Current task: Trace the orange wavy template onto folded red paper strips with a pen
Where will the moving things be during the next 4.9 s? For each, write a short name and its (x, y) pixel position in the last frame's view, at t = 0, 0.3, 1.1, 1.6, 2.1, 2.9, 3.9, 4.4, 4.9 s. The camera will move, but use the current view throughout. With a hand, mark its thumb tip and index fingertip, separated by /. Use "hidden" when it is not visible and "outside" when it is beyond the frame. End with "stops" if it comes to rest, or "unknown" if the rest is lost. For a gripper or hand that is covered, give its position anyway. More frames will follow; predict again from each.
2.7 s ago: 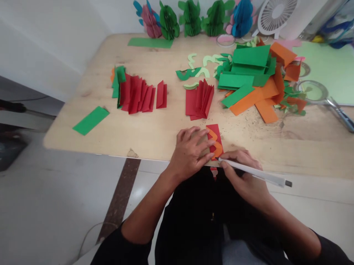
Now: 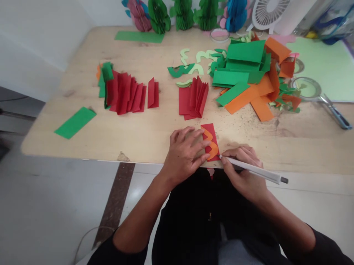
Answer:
white pen: (253, 169) (253, 168) (252, 168) (252, 168) (250, 168) (247, 165) (235, 175) (232, 176) (232, 177)
right hand: (224, 157)/(223, 160) (224, 157)/(224, 159) (226, 154)/(225, 156) (225, 154)/(225, 155) (225, 153)/(225, 155) (224, 150)/(223, 154) (220, 155)/(214, 147) stops

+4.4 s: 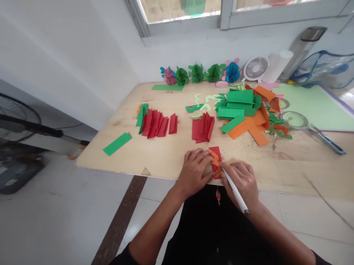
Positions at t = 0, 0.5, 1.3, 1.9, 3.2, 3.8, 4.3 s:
white pen: (235, 191) (235, 191) (236, 190) (242, 178) (229, 161) (232, 165) (234, 168)
right hand: (224, 172)/(219, 165) (224, 172)/(219, 166) (223, 171)/(218, 164) (222, 166)/(217, 158) (213, 155)/(211, 154) (215, 157)/(213, 157) (218, 159)/(215, 158)

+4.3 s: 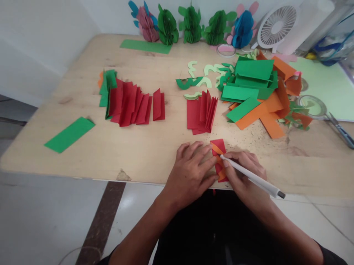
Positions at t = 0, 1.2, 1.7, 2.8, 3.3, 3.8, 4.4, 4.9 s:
white pen: (252, 176) (252, 155) (250, 155) (256, 154) (257, 154) (253, 155) (258, 194) (252, 201)
left hand: (217, 175)/(218, 160) (217, 174)/(216, 163) (216, 173)/(216, 163) (216, 173)/(216, 163) (216, 173)/(216, 163) (216, 173)/(216, 163) (217, 175)/(217, 162) (216, 184)/(218, 172)
right hand: (227, 161)/(223, 160) (223, 153)/(222, 156) (221, 154)/(220, 157) (226, 153)/(225, 155) (227, 153)/(226, 154) (225, 151)/(223, 154) (231, 174)/(224, 166) (231, 176)/(226, 169)

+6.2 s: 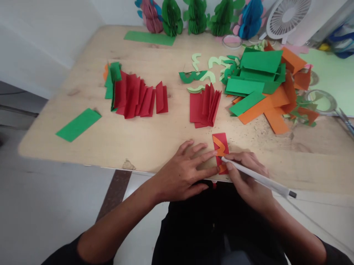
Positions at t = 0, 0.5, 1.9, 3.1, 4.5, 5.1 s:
white pen: (258, 177) (255, 174) (264, 184) (273, 178) (263, 174) (267, 172)
right hand: (230, 163)/(225, 160) (227, 161)/(222, 160) (235, 167)/(231, 167) (235, 166)/(233, 167) (231, 165)/(229, 169) (233, 163)/(232, 166)

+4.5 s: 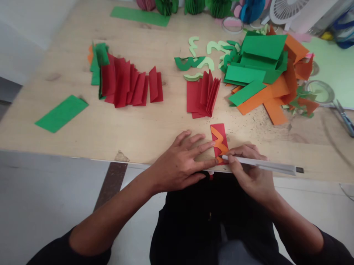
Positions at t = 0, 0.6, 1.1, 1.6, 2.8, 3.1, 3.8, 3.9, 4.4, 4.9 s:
white pen: (262, 164) (266, 161) (266, 164) (266, 172) (247, 166) (273, 168) (273, 171) (273, 172) (275, 177) (275, 177)
orange wavy paper template: (220, 145) (220, 145) (220, 146) (224, 148) (227, 147) (248, 151) (251, 154) stops
folded red paper strip: (220, 144) (220, 143) (221, 145) (225, 147) (228, 154) (230, 154) (227, 151) (227, 152) (160, 85) (156, 79)
left hand: (205, 174)/(219, 162) (205, 175)/(218, 163) (205, 175)/(217, 164) (213, 152)/(214, 145) (223, 151)/(224, 154) (212, 137)/(215, 129) (212, 133)/(214, 133) (210, 134)/(212, 135) (167, 72)/(163, 63) (171, 92)/(171, 82)
right hand: (229, 156)/(228, 160) (232, 153)/(230, 156) (233, 156)/(230, 159) (245, 154)/(238, 146) (235, 153)/(231, 143) (251, 150)/(250, 141) (258, 152)/(253, 143) (257, 152)/(253, 144) (257, 154)/(253, 148) (259, 154)/(253, 149)

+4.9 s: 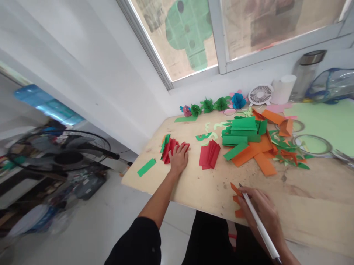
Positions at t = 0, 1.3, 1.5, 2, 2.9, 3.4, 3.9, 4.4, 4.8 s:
white pen: (261, 225) (258, 217) (258, 215) (232, 206) (250, 212) (239, 208) (244, 211) (238, 205) (233, 215)
orange wavy paper template: (237, 199) (236, 197) (236, 197) (217, 195) (227, 195) (220, 192) (223, 192) (221, 191) (217, 195)
folded red paper strip: (204, 156) (205, 185) (208, 190) (210, 191) (205, 190) (207, 196) (216, 191) (217, 195) (218, 195)
left hand: (190, 153)/(191, 148) (200, 184)/(199, 175) (202, 192)/(203, 182) (211, 210)/(211, 196) (196, 205)/(199, 205) (195, 218)/(195, 200) (211, 208)/(215, 202) (208, 200)/(214, 196) (211, 205)/(217, 200)
right hand: (241, 198)/(238, 193) (238, 194)/(240, 190) (238, 194)/(241, 188) (218, 191)/(219, 185) (227, 191)/(231, 184) (221, 189)/(224, 183) (224, 189)/(228, 183) (221, 186)/(223, 182) (223, 194)/(222, 188)

